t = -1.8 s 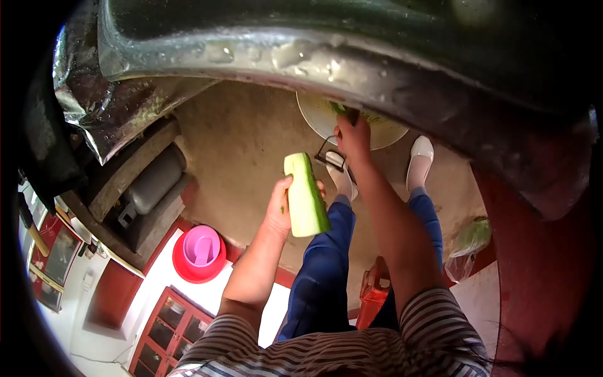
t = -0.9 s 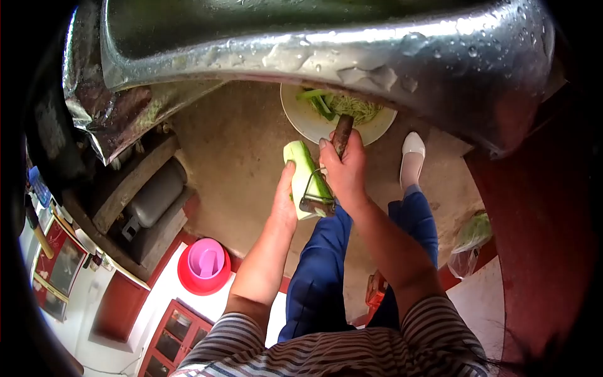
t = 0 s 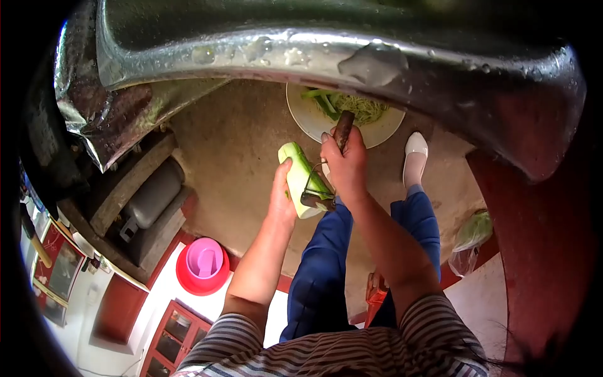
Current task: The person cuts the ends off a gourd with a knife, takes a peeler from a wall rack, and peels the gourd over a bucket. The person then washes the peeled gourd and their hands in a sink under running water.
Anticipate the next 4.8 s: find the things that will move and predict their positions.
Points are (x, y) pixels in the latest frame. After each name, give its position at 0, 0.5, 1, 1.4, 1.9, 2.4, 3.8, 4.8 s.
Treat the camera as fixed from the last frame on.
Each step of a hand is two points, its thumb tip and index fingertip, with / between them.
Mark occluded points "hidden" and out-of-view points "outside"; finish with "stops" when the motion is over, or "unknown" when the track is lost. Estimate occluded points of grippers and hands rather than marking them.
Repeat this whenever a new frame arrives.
narrow gourd half: (302, 179) (310, 204) (289, 185) (303, 189) (311, 212) (295, 185) (287, 187) (266, 172)
wooden-handled peeler: (327, 169) (321, 148) (325, 170) (316, 184) (326, 140) (317, 180) (328, 152) (316, 146)
left hand: (289, 159)/(305, 158) (297, 179)/(317, 179) (273, 167)/(292, 165) (291, 170)/(312, 169) (295, 192)/(321, 184) (281, 167)/(303, 165) (264, 174)/(290, 164) (237, 161)/(264, 142)
right hand: (325, 138)/(331, 137) (313, 122)/(319, 125) (322, 141)/(325, 147) (306, 156)/(313, 156) (327, 110)/(330, 117) (314, 148)/(314, 155) (323, 125)/(324, 131) (321, 99)/(323, 100)

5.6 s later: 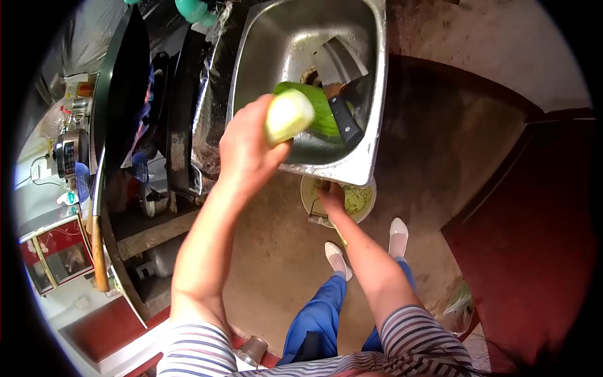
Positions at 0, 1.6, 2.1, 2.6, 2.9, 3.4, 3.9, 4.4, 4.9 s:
narrow gourd half: (287, 116) (299, 99) (299, 99) (299, 99) (299, 99) (299, 99) (299, 99) hidden hidden
thick gourd half: (318, 111) (270, 297) (286, 313) (267, 331) (260, 330) (265, 322) (280, 285) (317, 245) (322, 238)
wooden-handled peeler: (320, 207) (284, 191) (281, 199) (144, 197) (152, 205) (153, 205) (259, 259) (300, 237) (302, 236)
left hand: (281, 139)/(271, 100) (262, 321)/(264, 273) (265, 320)/(277, 297) (249, 338)/(257, 322) (244, 335)/(251, 321) (246, 328)/(256, 312) (257, 287)/(268, 270) (291, 246)/(302, 236) (297, 235)/(309, 224)
right hand: (316, 188)/(323, 185) (290, 195)/(293, 188) (269, 198)/(274, 188) (149, 201)/(148, 195) (154, 205)/(151, 197) (153, 205)/(153, 198) (247, 245)/(252, 243) (288, 223)/(293, 222) (291, 223)/(296, 222)

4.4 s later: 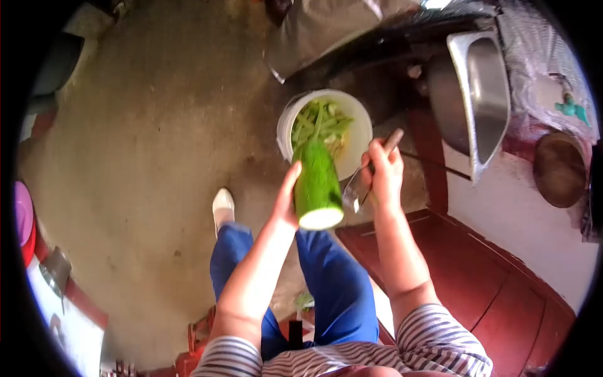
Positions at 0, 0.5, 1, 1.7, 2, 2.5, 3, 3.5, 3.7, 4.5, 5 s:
thick gourd half: (318, 185) (314, 176) (314, 192) (290, 185) (305, 187) (316, 206) (304, 188) (327, 190) (328, 201) (297, 171) (311, 186)
wooden-handled peeler: (367, 172) (344, 167) (339, 176) (336, 176) (341, 182) (311, 164) (355, 193) (360, 194) (356, 180) (350, 182) (347, 178)
left hand: (296, 164)/(321, 162) (297, 153)/(317, 152) (297, 169)/(318, 168) (268, 169)/(295, 167) (286, 172)/(308, 164) (295, 191)/(328, 192) (286, 170)/(302, 172) (317, 175)/(327, 172) (314, 184)/(327, 182) (282, 155)/(293, 154) (293, 169)/(310, 165)
right hand: (373, 145)/(372, 148) (343, 140)/(344, 143) (339, 147)/(340, 152) (337, 153)/(333, 160) (345, 155)/(344, 158) (319, 140)/(316, 148) (362, 168)/(358, 171) (366, 169)/(367, 169) (361, 156)/(359, 160) (356, 158)/(356, 159) (353, 154)/(351, 157)

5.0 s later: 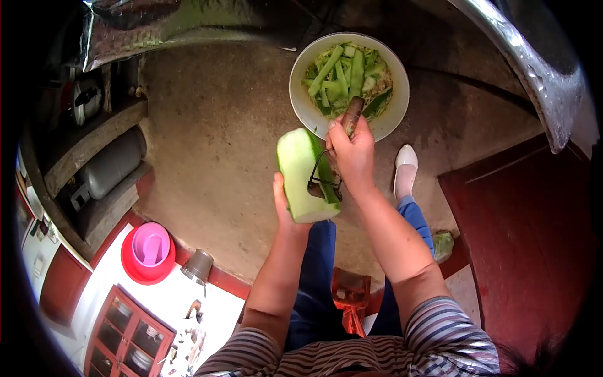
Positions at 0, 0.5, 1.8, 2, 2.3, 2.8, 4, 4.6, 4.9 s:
thick gourd half: (307, 176) (308, 214) (300, 189) (302, 206) (292, 178) (305, 176) (308, 163) (293, 142) (297, 150)
wooden-handled peeler: (334, 158) (328, 129) (320, 132) (329, 122) (337, 173) (349, 177) (328, 107) (323, 125) (323, 128)
left hand: (271, 172)/(304, 151) (267, 199)/(321, 184) (260, 189)/(305, 167) (261, 199)/(312, 176) (250, 170)/(290, 154) (266, 172)/(301, 151) (279, 155)/(304, 143) (257, 133)/(290, 116) (261, 142)/(292, 125)
right hand: (330, 124)/(337, 126) (321, 107)/(327, 114) (317, 100)/(320, 104) (329, 97)/(331, 107) (336, 138)/(339, 144) (349, 150)/(360, 145) (330, 84)/(334, 88) (317, 97)/(325, 99) (316, 97)/(324, 98)

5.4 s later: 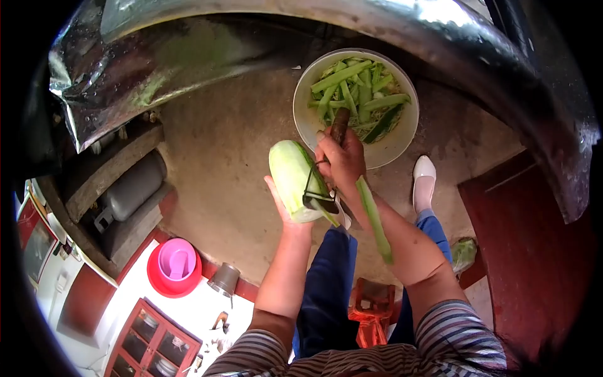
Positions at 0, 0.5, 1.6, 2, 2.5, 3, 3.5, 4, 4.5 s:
thick gourd half: (298, 181) (305, 188) (318, 198) (324, 201) (320, 212) (317, 199) (310, 179) (318, 192) (321, 218)
wooden-handled peeler: (326, 167) (323, 157) (326, 150) (332, 156) (326, 156) (334, 155) (336, 176) (327, 172) (336, 143)
left hand: (262, 179)/(295, 154) (266, 183)/(304, 159) (291, 186)/(318, 175) (299, 184)/(328, 183) (307, 201)/(315, 175) (285, 180)/(322, 166) (289, 159)/(313, 148) (293, 168)/(319, 154) (300, 192)/(331, 183)
right hand: (321, 134)/(326, 137) (311, 124)/(315, 130) (321, 122)/(317, 129) (325, 127)/(328, 128) (320, 116)/(325, 117) (334, 117)/(329, 122) (333, 140)/(337, 141) (314, 143)/(321, 143) (331, 111)/(334, 115)

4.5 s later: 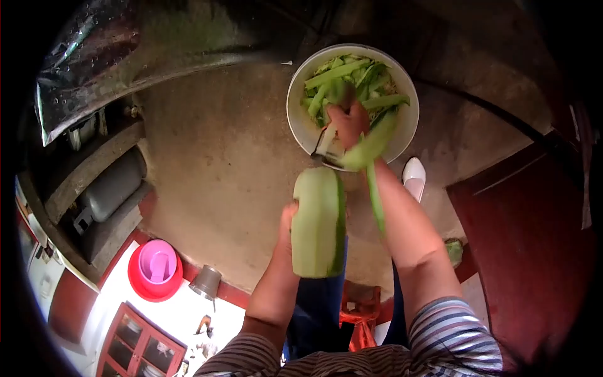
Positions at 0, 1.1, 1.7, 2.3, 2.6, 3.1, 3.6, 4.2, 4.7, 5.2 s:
thick gourd half: (318, 222) (309, 220) (300, 228) (305, 198) (292, 193) (305, 221) (296, 212) (312, 222) (313, 247) (310, 212)
wooden-handled peeler: (333, 142) (332, 187) (329, 149) (333, 161) (329, 194) (325, 172) (335, 167) (330, 182) (329, 158) (325, 166)
left hand: (296, 194)/(328, 185) (271, 196)/(304, 180) (266, 208)/(313, 183) (278, 175)/(294, 159) (262, 173)/(286, 161) (273, 195)/(310, 182) (261, 192)/(298, 177) (274, 196)/(309, 181) (283, 229)/(315, 191) (296, 194)/(293, 165)
right hand: (329, 108)/(331, 112) (326, 154)/(328, 156) (322, 130)/(321, 133) (337, 133)/(343, 132) (330, 157)/(331, 162) (319, 139)/(320, 145) (331, 140)/(330, 147) (326, 151)/(330, 156) (326, 130)/(326, 141) (329, 135)/(332, 141)

